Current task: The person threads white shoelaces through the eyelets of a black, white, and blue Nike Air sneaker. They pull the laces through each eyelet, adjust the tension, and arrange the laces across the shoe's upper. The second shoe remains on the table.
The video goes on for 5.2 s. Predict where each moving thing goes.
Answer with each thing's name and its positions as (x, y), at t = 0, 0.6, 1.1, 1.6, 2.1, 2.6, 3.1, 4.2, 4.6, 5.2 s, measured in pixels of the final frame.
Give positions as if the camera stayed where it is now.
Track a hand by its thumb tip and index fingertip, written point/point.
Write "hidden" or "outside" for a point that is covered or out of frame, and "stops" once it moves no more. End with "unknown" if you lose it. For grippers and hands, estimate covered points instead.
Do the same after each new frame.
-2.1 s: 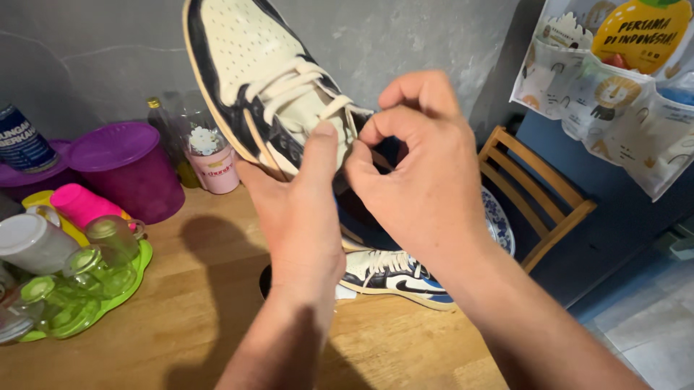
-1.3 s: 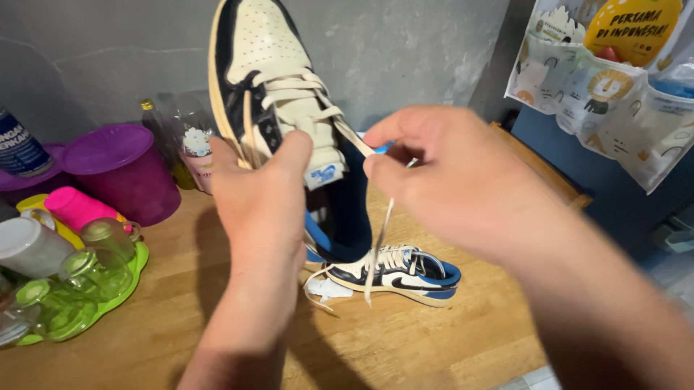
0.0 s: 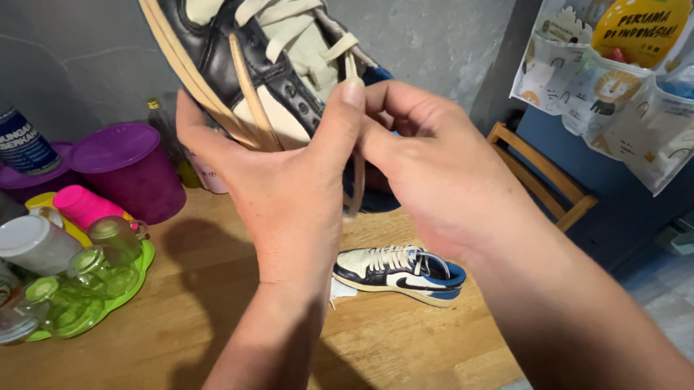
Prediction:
black, white and blue Nike sneaker: (276, 76) (236, 80) (267, 94) (227, 79) (252, 89) (279, 89) (331, 93) (399, 65) (397, 77) (295, 79)
white shoelace: (349, 70) (294, 144) (277, 189) (305, 206) (374, 140) (327, 207) (287, 187) (446, 86) (459, 78) (436, 208)
left hand: (347, 93)/(196, 73) (300, 109)/(175, 121) (304, 104)/(179, 108) (229, 83)/(145, 76) (298, 107)/(132, 69) (234, 76)/(210, 24) (324, 68)/(273, 4) (329, 106)/(383, 106) (352, 71)/(386, 75) (308, 31)/(333, 26)
right hand: (347, 115)/(337, 119) (312, 226)/(315, 218) outside/(275, 387) (453, 311)/(446, 324) (539, 16)/(504, 19) (534, 13)/(489, 67) (370, 152)/(365, 65) (430, 109)/(422, 58) (426, 122)/(429, 67) (496, 86)/(466, 48)

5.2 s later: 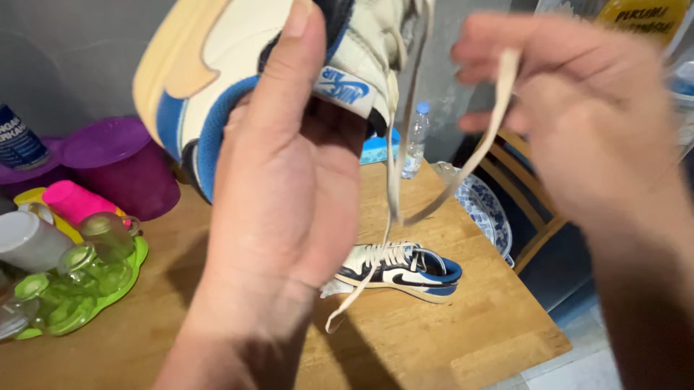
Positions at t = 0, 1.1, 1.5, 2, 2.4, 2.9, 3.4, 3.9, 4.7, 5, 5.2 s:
black, white and blue Nike sneaker: (287, 65) (303, 92) (304, 109) (306, 149) (310, 145) (298, 129) (268, 72) (275, 64) (284, 65) (291, 57) (325, 52)
white shoelace: (434, 200) (405, 162) (404, 174) (382, 176) (381, 209) (369, 198) (317, 202) (319, 119) (309, 151) (324, 159) (358, 149)
left hand: (300, 13)/(327, 10) (354, 118)/(349, 85) (361, 150)/(370, 136) (322, 127)/(332, 131) (323, 138)/(350, 134) (312, 142)/(334, 133) (266, 66)/(286, 64) (268, 65)/(291, 39) (277, 88)/(283, 37) (292, 69)/(299, 36) (310, 52)/(318, 32)
right hand: (496, 74)/(465, 34) (421, 90)/(405, 76) (418, 82)/(381, 83) (401, 140)/(360, 90) (346, 135)/(348, 126) (339, 133)/(330, 143) (404, 352)/(411, 358) (354, 93)/(360, 86) (350, 131)/(375, 48) (323, 136)/outside (367, 117)/outside

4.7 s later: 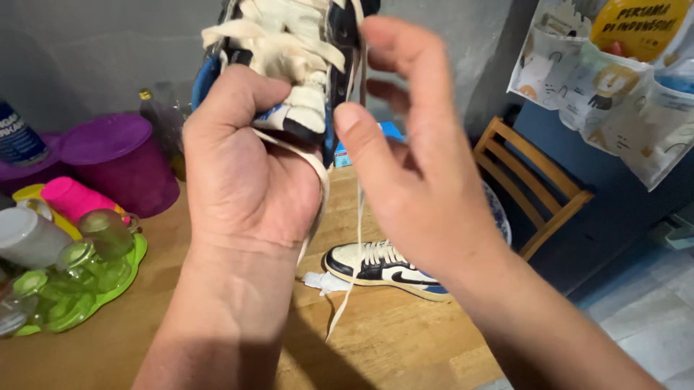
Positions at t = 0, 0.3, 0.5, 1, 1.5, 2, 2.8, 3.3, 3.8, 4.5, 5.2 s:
black, white and blue Nike sneaker: (284, 60) (292, 51) (325, 45) (392, 60) (343, 71) (310, 52) (298, 55) (283, 56) (268, 63) (261, 59) (265, 68)
white shoelace: (309, 146) (324, 155) (359, 144) (277, 100) (360, 181) (377, 161) (372, 171) (368, 161) (365, 157) (366, 159) (361, 156)
left hand: (277, 83)/(284, 31) (292, 63)/(300, 30) (311, 45)/(318, 25) outside/(297, 10) (288, 32)/(290, 32) (318, 70)/(235, 45) (313, 84)/(244, 72) (299, 85)/(228, 77) (289, 89)/(212, 89) (292, 86)/(209, 88) (295, 95)/(202, 95)
right hand: (351, 126)/(377, 42) (324, 131)/outside (368, 113)/outside (455, 56)/outside (452, 85)/(428, 27) (421, 27)/(422, 53) (380, 44)/(391, 58) (386, 44)/(390, 57) (381, 34)/(369, 54) (353, 55)/(367, 73) (373, 82)/(366, 83)

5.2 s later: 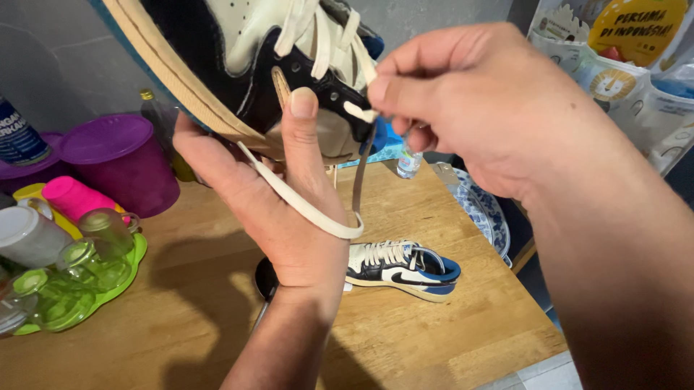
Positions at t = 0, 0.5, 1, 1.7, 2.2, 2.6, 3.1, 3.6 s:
black, white and blue Nike sneaker: (271, 70) (272, 73) (273, 68) (299, 71) (290, 98) (298, 124) (299, 119) (290, 111)
white shoelace: (363, 157) (383, 164) (386, 164) (387, 167) (364, 173) (374, 179) (396, 179) (372, 208)
left hand: (300, 97)/(208, 97) (322, 88)/(214, 92) (335, 79)/(217, 84) (306, 81)/(213, 60) (298, 75)/(254, 56) (302, 114)/(234, 87) (297, 101)/(225, 97) (289, 98)/(240, 79)
right hand: (376, 85)/(369, 86) (379, 54)/(368, 48) (370, 41)/(361, 22) (375, 64)/(364, 107) (355, 114)/(351, 130) (367, 138)/(368, 156) (398, 129)/(400, 136) (350, 136)/(354, 121)

